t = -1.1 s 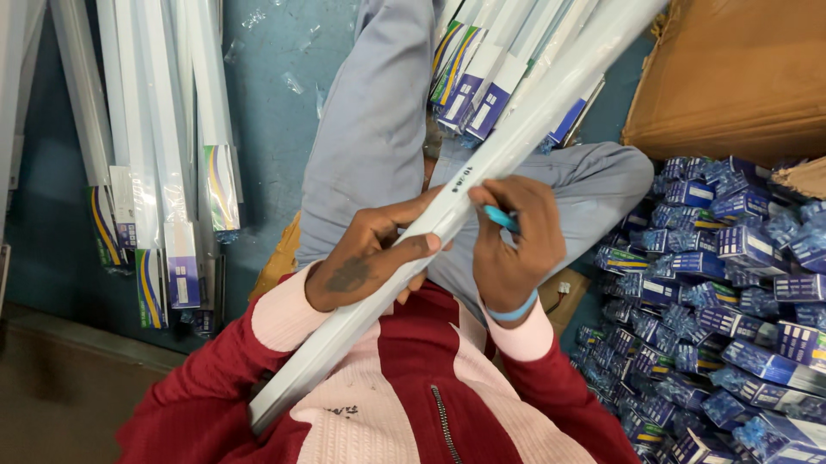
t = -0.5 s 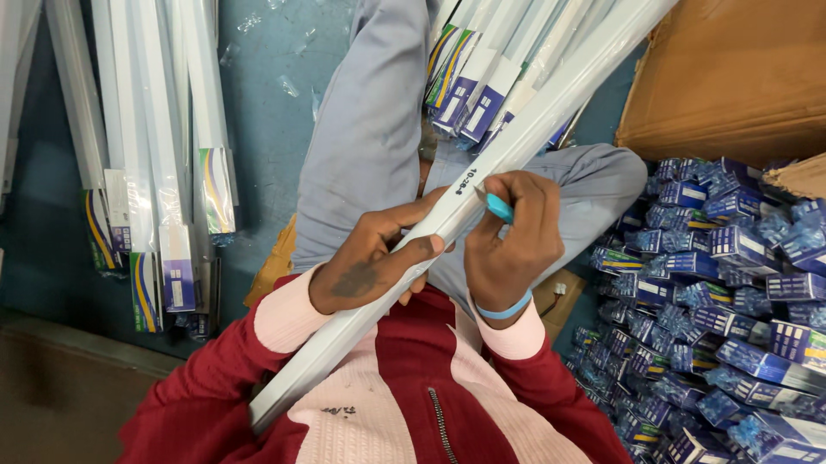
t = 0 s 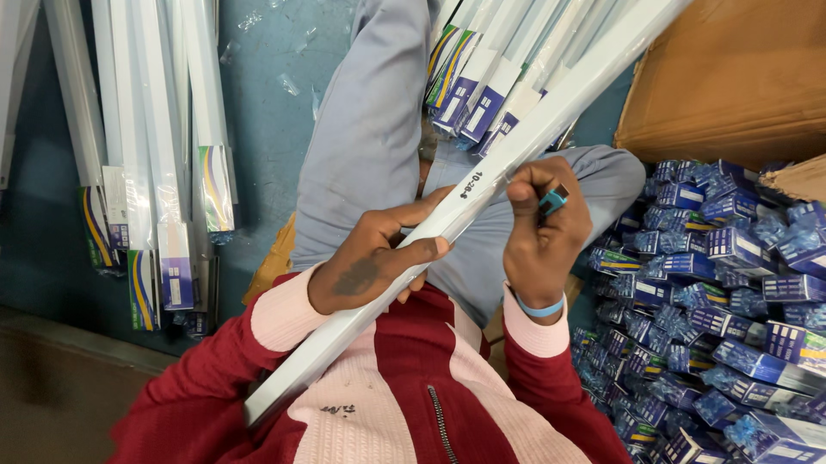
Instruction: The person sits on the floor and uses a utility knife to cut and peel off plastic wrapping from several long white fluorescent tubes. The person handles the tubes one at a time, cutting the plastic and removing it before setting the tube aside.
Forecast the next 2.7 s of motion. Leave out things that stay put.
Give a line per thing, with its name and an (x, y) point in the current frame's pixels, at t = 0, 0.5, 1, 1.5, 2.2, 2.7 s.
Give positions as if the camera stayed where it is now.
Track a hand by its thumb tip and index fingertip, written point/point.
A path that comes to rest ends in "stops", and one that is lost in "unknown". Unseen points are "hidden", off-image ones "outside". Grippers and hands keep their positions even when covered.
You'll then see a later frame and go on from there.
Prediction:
long white plastic-wrapped tube light: (471, 191) (436, 170) (458, 163) (407, 164) (429, 169) (437, 172)
turquoise utility knife: (551, 202) (621, 187) (508, 166) (477, 204) (468, 234) (494, 264)
left hand: (442, 246)/(461, 191) (418, 213)/(439, 159) (443, 243)/(426, 137) (419, 221)/(412, 146) (437, 241)/(440, 159) (442, 243)/(451, 155)
right hand: (511, 175)/(518, 188) (582, 175)/(604, 165) (504, 140)/(487, 106) (476, 188)/(466, 166) (468, 206)/(437, 206) (493, 240)/(473, 228)

